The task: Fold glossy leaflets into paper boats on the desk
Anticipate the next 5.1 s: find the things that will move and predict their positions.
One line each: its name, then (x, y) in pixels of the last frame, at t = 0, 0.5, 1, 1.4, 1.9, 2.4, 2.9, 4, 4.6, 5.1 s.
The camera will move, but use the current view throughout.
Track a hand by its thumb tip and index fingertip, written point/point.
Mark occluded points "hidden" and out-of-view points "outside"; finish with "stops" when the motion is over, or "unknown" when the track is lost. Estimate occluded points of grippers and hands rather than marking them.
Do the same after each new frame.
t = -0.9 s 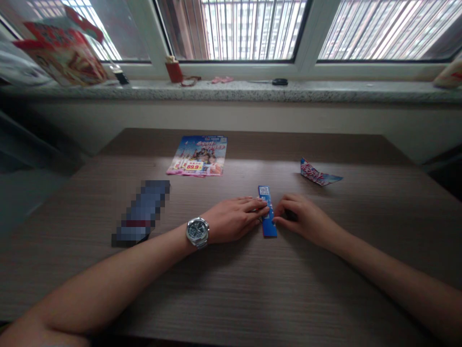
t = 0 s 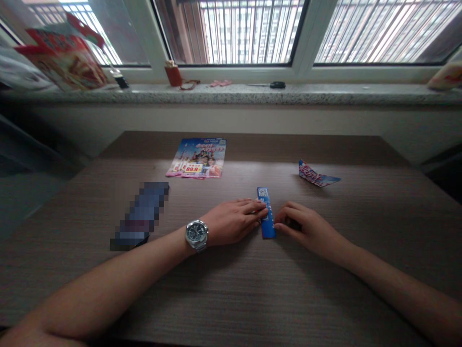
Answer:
partly folded glossy leaflet: (266, 213) (265, 213) (261, 209) (260, 198) (261, 198) (261, 198) (264, 203) (266, 207) stops
left hand: (259, 225)/(272, 212) (260, 229)/(270, 212) (263, 231)/(268, 210) (260, 226)/(266, 205) (260, 225)/(266, 206) (259, 225)/(266, 205) (262, 231)/(271, 214) (260, 226)/(267, 213) (260, 221)/(265, 214) (261, 219)/(262, 214)
right hand: (277, 226)/(276, 227) (275, 216)/(264, 202) (275, 221)/(266, 205) (276, 222)/(266, 204) (281, 210)/(270, 197) (284, 207)/(274, 195) (280, 214)/(269, 201) (280, 218)/(270, 210) (279, 219)/(270, 214) (278, 219)/(269, 215)

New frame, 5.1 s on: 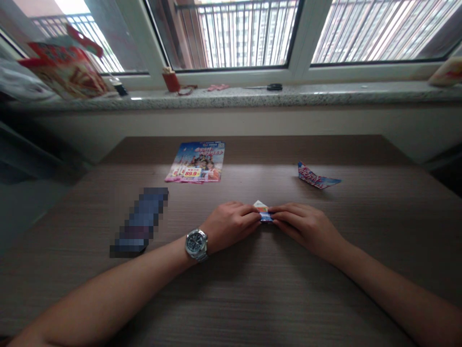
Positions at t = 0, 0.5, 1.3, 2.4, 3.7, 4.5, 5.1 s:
partly folded glossy leaflet: (263, 212) (265, 209) (267, 208) (268, 217) stops
left hand: (261, 224)/(262, 218) (258, 217)/(257, 216) (258, 214)/(260, 212) (256, 220)/(261, 219) (256, 225)/(260, 221) stops
right hand: (278, 223)/(269, 219) (279, 226)/(270, 217) (272, 231)/(263, 218) (275, 229)/(273, 224) (284, 228)/(276, 225) stops

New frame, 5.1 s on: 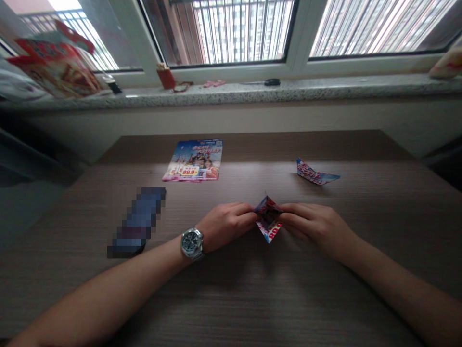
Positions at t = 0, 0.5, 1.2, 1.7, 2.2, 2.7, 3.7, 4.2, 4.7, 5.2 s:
partly folded glossy leaflet: (268, 218) (271, 212) (269, 208) (269, 207) (268, 211) (267, 208) (265, 212) (263, 215) stops
left hand: (257, 224)/(259, 220) (255, 219)/(262, 215) (253, 214)/(255, 206) (252, 211)/(253, 207) (253, 216)/(257, 212) (257, 216)/(259, 207) stops
right hand: (285, 225)/(276, 221) (289, 221)/(279, 218) (286, 217)/(284, 211) (286, 215)/(290, 210) (283, 213)/(282, 208) (281, 214)/(279, 211) (273, 219)/(269, 210) (272, 219)/(263, 208) (276, 222)/(260, 209) (274, 223)/(260, 209)

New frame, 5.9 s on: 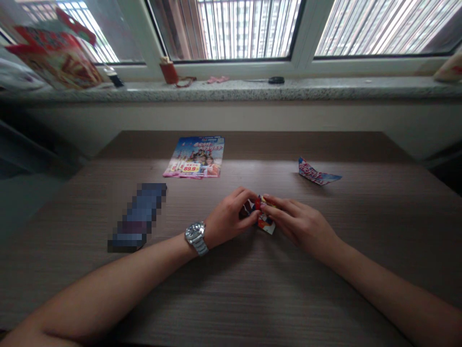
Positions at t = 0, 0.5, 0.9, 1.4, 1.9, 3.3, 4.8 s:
partly folded glossy leaflet: (263, 214) (264, 215) (266, 218) (268, 222) (268, 216) (268, 203) (266, 217)
left hand: (259, 214)/(260, 206) (260, 215)/(261, 208) (260, 216)/(264, 209) (262, 219)/(268, 212) (263, 217)/(262, 205) (256, 213)/(266, 211) (255, 215)/(269, 207)
right hand: (275, 220)/(261, 209) (277, 218)/(263, 212) (277, 213)/(271, 202) (274, 212)/(274, 211) (279, 209)/(278, 209) (278, 215)/(278, 205) (282, 210)/(277, 205)

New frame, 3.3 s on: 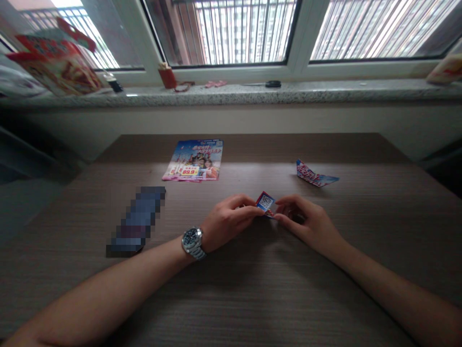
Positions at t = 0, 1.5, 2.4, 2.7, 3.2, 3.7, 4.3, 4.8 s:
partly folded glossy leaflet: (266, 205) (265, 220) (265, 216) (265, 219) (263, 225) stops
left hand: (254, 216)/(264, 214) (254, 218)/(267, 210) (258, 222)/(263, 212) (260, 220)/(264, 211) (262, 224)/(262, 213) (261, 221)/(263, 213) (259, 220)/(264, 203) (259, 220)/(262, 208)
right hand: (276, 217)/(276, 208) (280, 212)/(275, 208) (276, 218)/(272, 211) (276, 221)/(271, 212) (273, 223)/(268, 218) (272, 222)/(267, 218) (268, 223)/(264, 211) (270, 221)/(260, 210)

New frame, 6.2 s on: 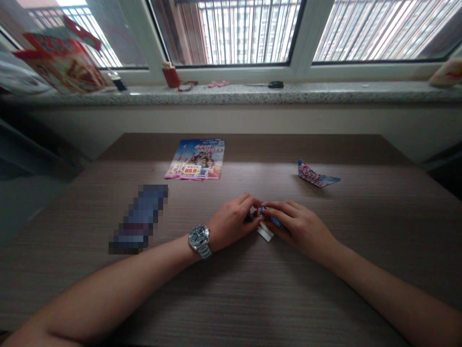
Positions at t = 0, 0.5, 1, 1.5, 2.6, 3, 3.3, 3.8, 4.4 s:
partly folded glossy leaflet: (265, 223) (265, 223) (264, 223) (264, 222) (267, 220) (270, 218) (272, 217) (269, 215) (269, 214)
left hand: (260, 219)/(261, 211) (260, 219)/(262, 210) (260, 218)/(262, 209) (262, 220)/(265, 209) (264, 230)/(271, 210) (265, 235)/(274, 213) (266, 240)/(275, 214) (264, 234)/(270, 207) (263, 229)/(264, 209)
right hand: (269, 224)/(260, 215) (268, 225)/(261, 214) (269, 225)/(260, 214) (274, 222)/(264, 215) (277, 219)/(266, 205) (279, 217)/(268, 202) (280, 216)/(269, 201) (275, 218)/(266, 199) (276, 218)/(267, 198)

